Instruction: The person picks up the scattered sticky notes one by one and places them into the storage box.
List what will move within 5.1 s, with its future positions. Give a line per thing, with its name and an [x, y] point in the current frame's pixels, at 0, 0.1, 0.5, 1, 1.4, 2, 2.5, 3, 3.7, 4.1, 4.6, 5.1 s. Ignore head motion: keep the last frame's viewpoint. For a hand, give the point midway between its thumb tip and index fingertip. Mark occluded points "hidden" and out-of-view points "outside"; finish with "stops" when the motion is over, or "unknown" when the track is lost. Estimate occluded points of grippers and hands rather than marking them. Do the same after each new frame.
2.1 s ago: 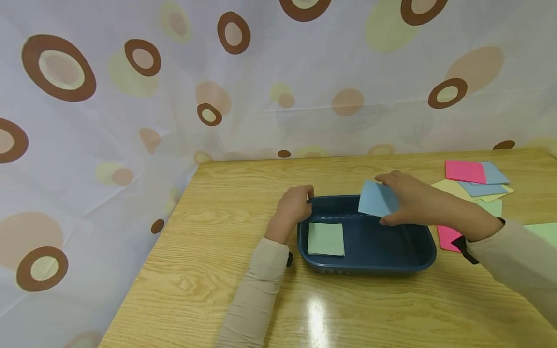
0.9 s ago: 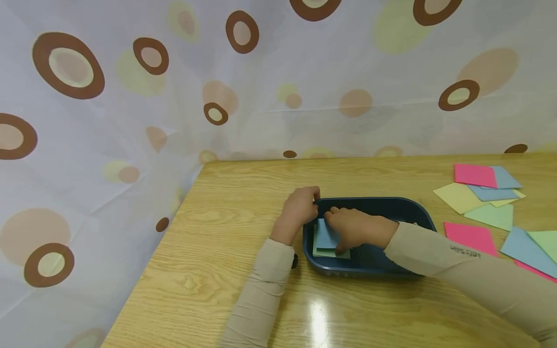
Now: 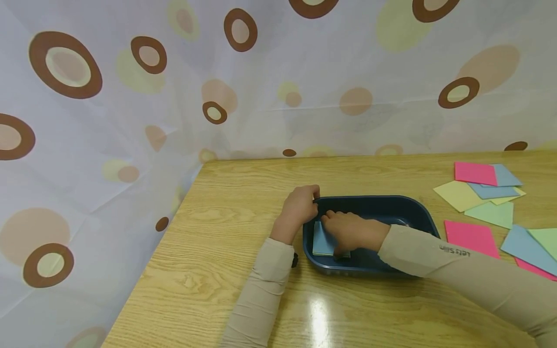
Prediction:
pink sticky note pad: [475, 173] [475, 173] [475, 173] [475, 173] [475, 173] [475, 173] [475, 173] [475, 173] [475, 173] [465, 178] [464, 169] [466, 169]
right hand: [332, 237] [332, 237] [331, 239] [334, 239] [334, 238] [330, 226] [347, 186] [407, 151] [454, 162] [461, 165] [462, 173] [472, 172]

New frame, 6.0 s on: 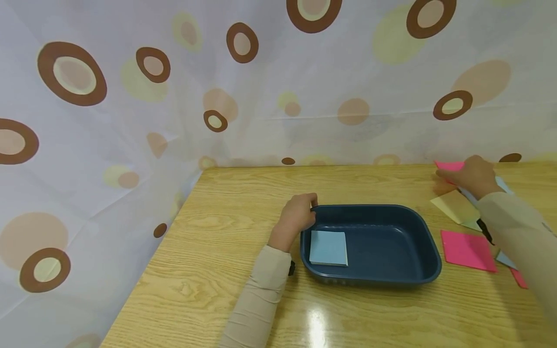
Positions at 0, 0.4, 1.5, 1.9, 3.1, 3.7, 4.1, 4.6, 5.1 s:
pink sticky note pad: [453, 171] [435, 163] [352, 208] [337, 227] [326, 245] stops
right hand: [447, 176] [435, 163] [354, 209] [340, 228] [331, 245] [331, 248] [329, 248] [336, 244] [395, 193]

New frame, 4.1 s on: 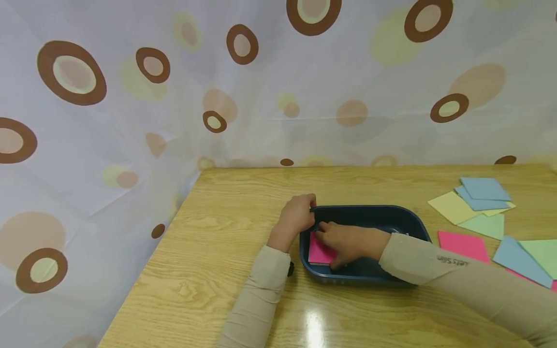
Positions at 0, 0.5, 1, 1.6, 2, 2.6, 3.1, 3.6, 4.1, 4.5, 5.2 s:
yellow sticky note pad: [453, 207] [453, 207] [453, 207] [452, 207] [450, 205] [446, 205] [443, 206] [444, 202] [426, 186] [391, 188] [351, 223]
right hand: [328, 248] [334, 245] [393, 194] [449, 198] [450, 201] [445, 203] [440, 203] [442, 202] [422, 188] [389, 188] [351, 224]

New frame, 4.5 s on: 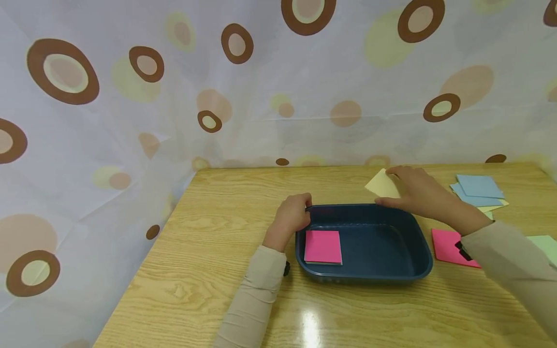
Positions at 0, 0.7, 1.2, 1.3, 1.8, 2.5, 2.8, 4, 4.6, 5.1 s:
yellow sticky note pad: [386, 187] [347, 222] [326, 238] [324, 239] [319, 243] stops
right hand: [383, 187] [346, 223] [329, 237] [327, 240] [322, 245] [320, 248] [320, 247] [329, 244] [324, 239] [344, 210]

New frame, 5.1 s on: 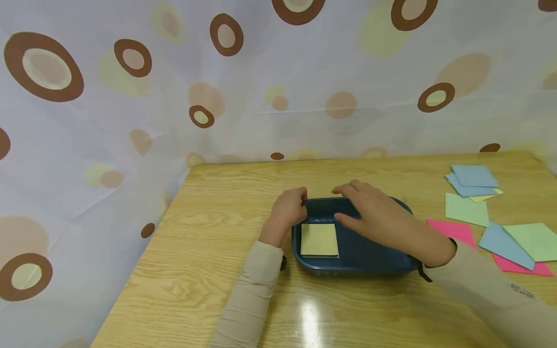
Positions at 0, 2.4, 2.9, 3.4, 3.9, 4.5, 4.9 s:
light green sticky note pad: [466, 210] hidden hidden [439, 189] [392, 193] [358, 212] [356, 228]

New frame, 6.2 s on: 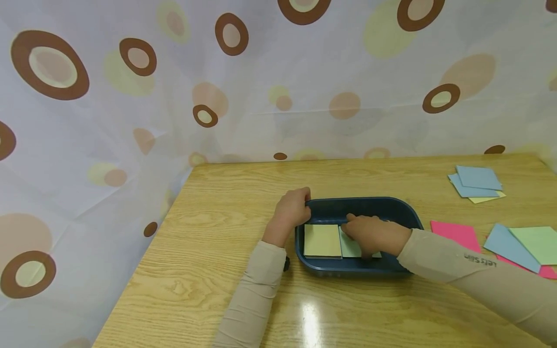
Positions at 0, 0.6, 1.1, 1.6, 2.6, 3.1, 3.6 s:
right hand: [361, 249] [360, 248] [357, 243] [392, 208] [444, 235] [442, 236] [446, 241]

